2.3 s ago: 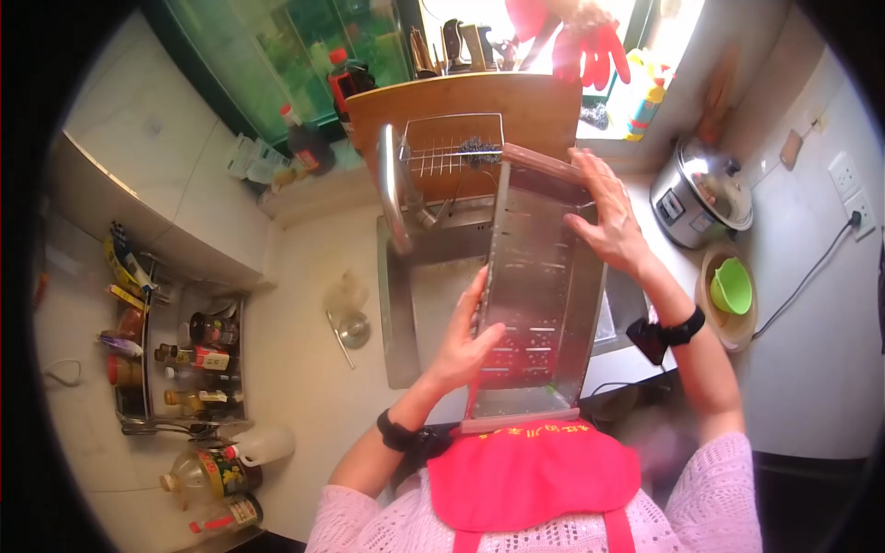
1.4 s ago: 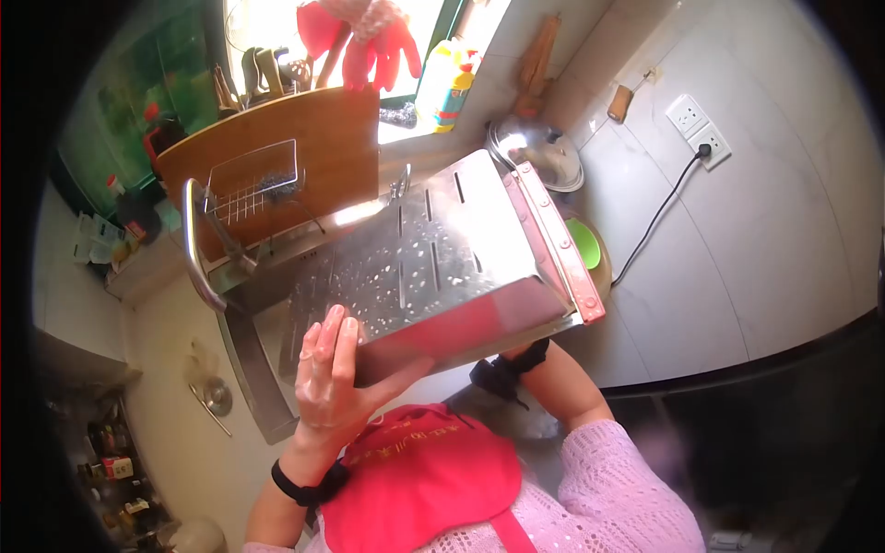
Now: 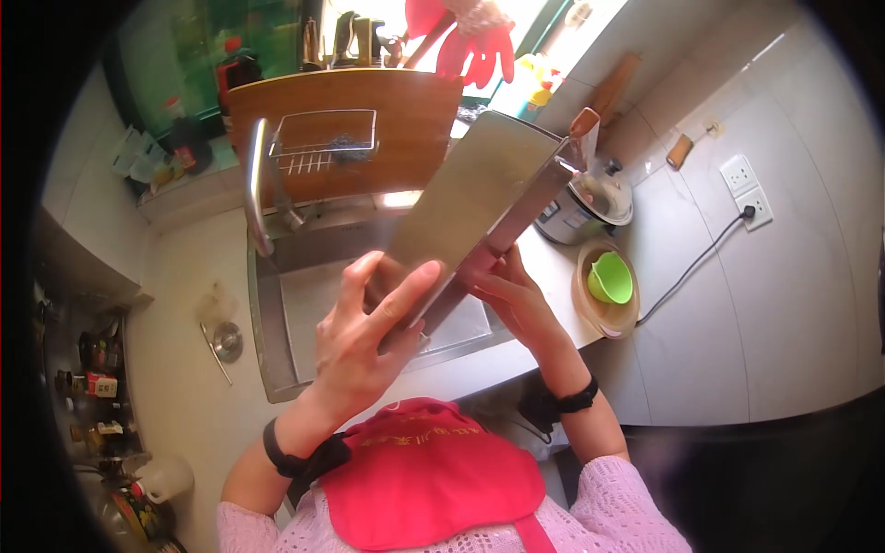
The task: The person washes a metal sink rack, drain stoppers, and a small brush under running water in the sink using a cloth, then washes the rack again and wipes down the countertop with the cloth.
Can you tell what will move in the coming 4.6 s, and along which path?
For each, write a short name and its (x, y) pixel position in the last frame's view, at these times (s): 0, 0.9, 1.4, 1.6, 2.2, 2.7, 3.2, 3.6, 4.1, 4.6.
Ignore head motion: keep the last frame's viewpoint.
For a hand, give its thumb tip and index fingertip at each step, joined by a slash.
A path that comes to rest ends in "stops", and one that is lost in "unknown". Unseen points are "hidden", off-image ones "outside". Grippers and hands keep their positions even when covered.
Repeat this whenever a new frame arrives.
metal sink rack with pink ends: (477, 214) (431, 305) (386, 307) (359, 299) (336, 306) stops
pink patterned cloth: hidden (530, 316) (530, 316) (530, 316) (530, 316) (501, 306) (239, 307) hidden hidden hidden
left hand: (405, 326)/(434, 272) (392, 296)/(380, 263) (359, 323)/(357, 293) (335, 317)/(332, 287) (303, 345)/(300, 333) (313, 310)/(314, 306) (310, 268)/(317, 271) (297, 282)/(304, 270) (322, 282)/(332, 273) (330, 296)/(348, 292)
right hand: (479, 276)/(487, 229) (488, 337)/(487, 290) (431, 328)/(431, 289) (405, 323)/(400, 287) (410, 321)/(407, 291) (502, 312)/(509, 304) (305, 297)/(299, 286) (307, 264)/(305, 255) (312, 266)/(317, 255) (336, 256)/(331, 269)

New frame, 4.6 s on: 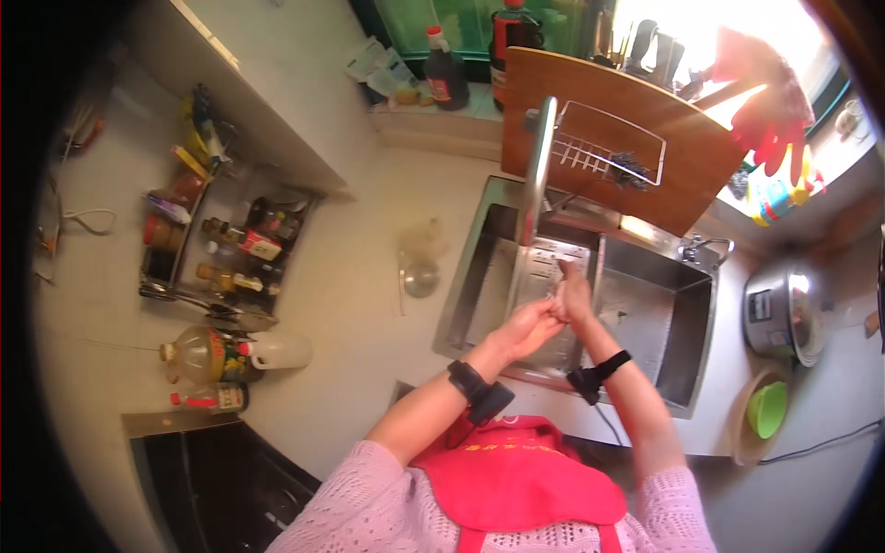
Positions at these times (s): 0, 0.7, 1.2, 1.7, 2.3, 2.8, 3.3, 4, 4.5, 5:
pink patterned cloth: hidden (514, 265) (519, 261) (533, 269) (532, 271) (538, 270) (538, 272) hidden hidden hidden
left hand: (550, 297)/(567, 301) (524, 253)/(532, 260) (519, 249)/(530, 254) (531, 253)/(536, 256) (520, 244)/(523, 265) (524, 241)/(526, 263) (524, 241)/(526, 264) (527, 259)/(543, 257) (515, 248)/(525, 244) (510, 237)/(526, 242)
right hand: (572, 261)/(558, 267) (571, 192)/(567, 198) (567, 194)/(557, 203) (561, 205)/(554, 211) (566, 192)/(555, 201) (568, 193)/(556, 201) (567, 195)/(557, 201) (539, 245)/(533, 236) (513, 254)/(517, 241) (506, 251)/(516, 239)

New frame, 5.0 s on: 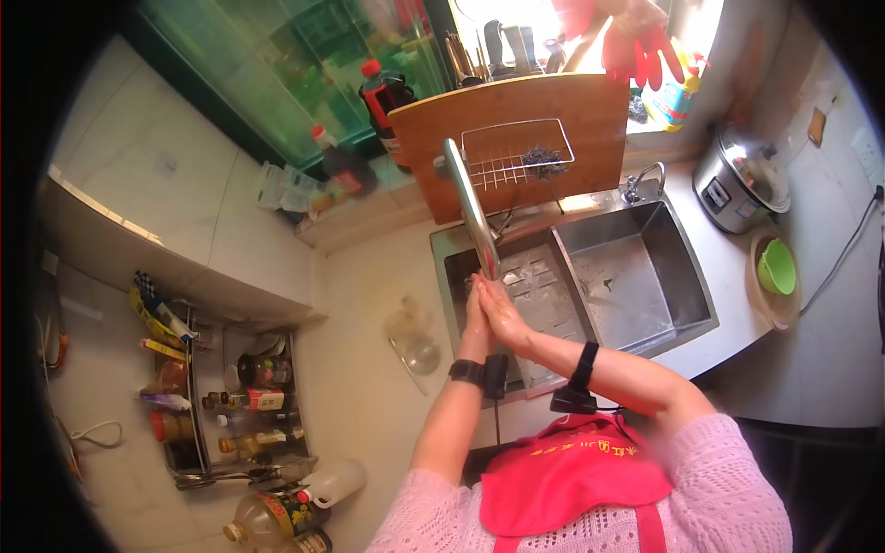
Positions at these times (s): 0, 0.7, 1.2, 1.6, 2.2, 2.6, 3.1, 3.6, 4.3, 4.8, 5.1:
left hand: (477, 277)/(492, 273) (488, 276)/(510, 269) (476, 282)/(492, 275) (486, 285)/(499, 274) (487, 285)/(501, 275) (466, 279)/(492, 274) (497, 272)/(499, 268) (480, 268)/(502, 278) (468, 285)/(482, 276) (481, 279)/(499, 268) (488, 292)/(488, 287)
right hand: (480, 291)/(483, 276) (492, 277)/(493, 254) (482, 308)/(480, 284) (486, 297)/(488, 275) (487, 288)/(488, 271) (474, 294)/(472, 280) (533, 283)/(523, 291) (526, 289)/(521, 297) (521, 269)/(510, 271) (520, 307)/(521, 303) (523, 292)/(517, 295)

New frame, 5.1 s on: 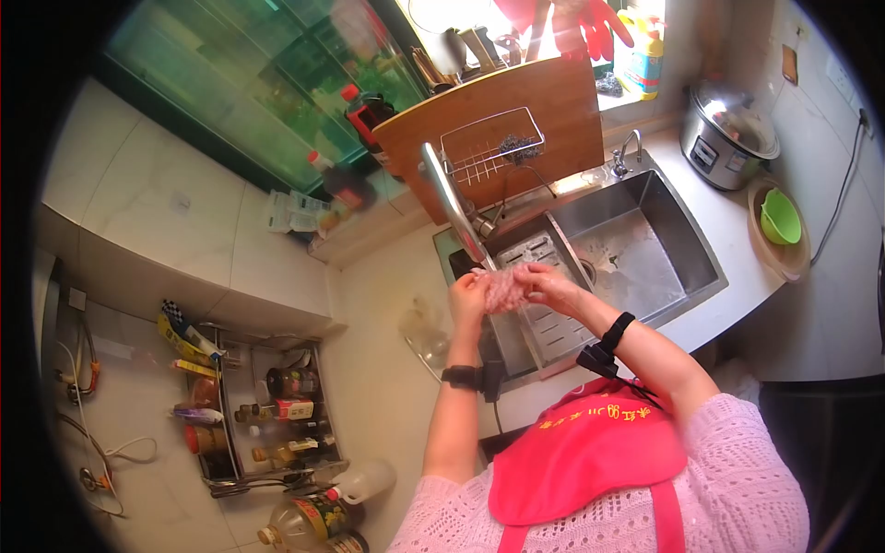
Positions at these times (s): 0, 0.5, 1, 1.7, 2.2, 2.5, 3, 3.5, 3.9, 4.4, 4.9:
left hand: (488, 279)/(487, 275) (490, 274)/(506, 272) (497, 273)/(512, 264) (485, 271)/(502, 264) (499, 271)/(513, 264) (472, 264)/(491, 263) (489, 263)/(502, 250) (497, 262)/(506, 264) (484, 256)/(499, 267) (488, 278)/(505, 283) (494, 277)/(496, 274)
right hand: (518, 274)/(514, 278) (484, 278)/(493, 276) (492, 262)/(496, 258) (491, 265)/(496, 251) (503, 249)/(507, 243) (470, 281)/(475, 268) (487, 263)/(489, 241) (514, 262)/(508, 273) (510, 272)/(513, 273) (494, 272)/(499, 283) (506, 255)/(503, 270)

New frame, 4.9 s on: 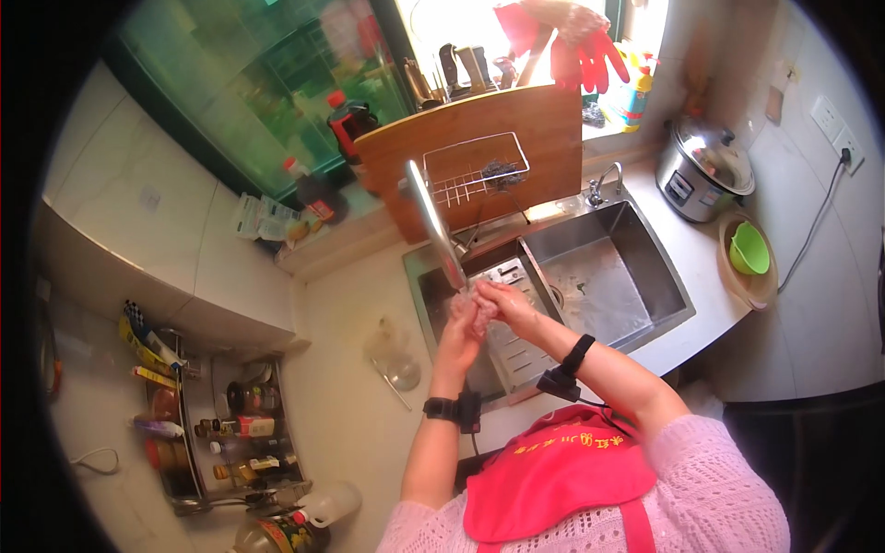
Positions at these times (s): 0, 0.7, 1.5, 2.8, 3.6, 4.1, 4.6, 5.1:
left hand: (469, 302)/(470, 299) (452, 305)/(457, 296) (452, 305)/(469, 300) (510, 308)/(503, 277) (485, 303)/(482, 301) (467, 299)/(467, 288) (461, 296)/(459, 304) (501, 295)/(490, 297)
right hand: (482, 280)/(479, 296) (502, 303)/(494, 294) (461, 314)/(461, 314) (459, 323)/(454, 319) (445, 337)/(440, 335) (467, 312)/(459, 283) (453, 340)/(435, 328) (450, 321)/(431, 306)

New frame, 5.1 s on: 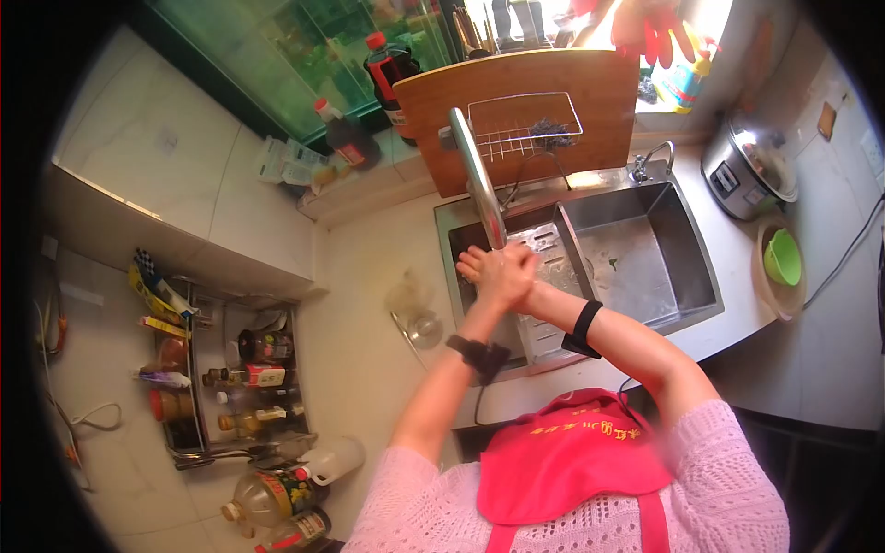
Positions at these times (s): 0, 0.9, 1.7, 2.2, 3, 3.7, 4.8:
left hand: (537, 261)/(525, 261) (507, 247)/(503, 245) (519, 254)/(518, 243) (506, 246)/(514, 265) (471, 254)/(488, 259) (496, 269)/(500, 267) (476, 252)/(489, 235)
right hand: (480, 282)/(462, 264) (484, 263)/(482, 263) (540, 262)/(537, 255) (531, 275)/(532, 268) (518, 248)/(517, 250) (530, 245)/(519, 250) (529, 271)/(527, 270)

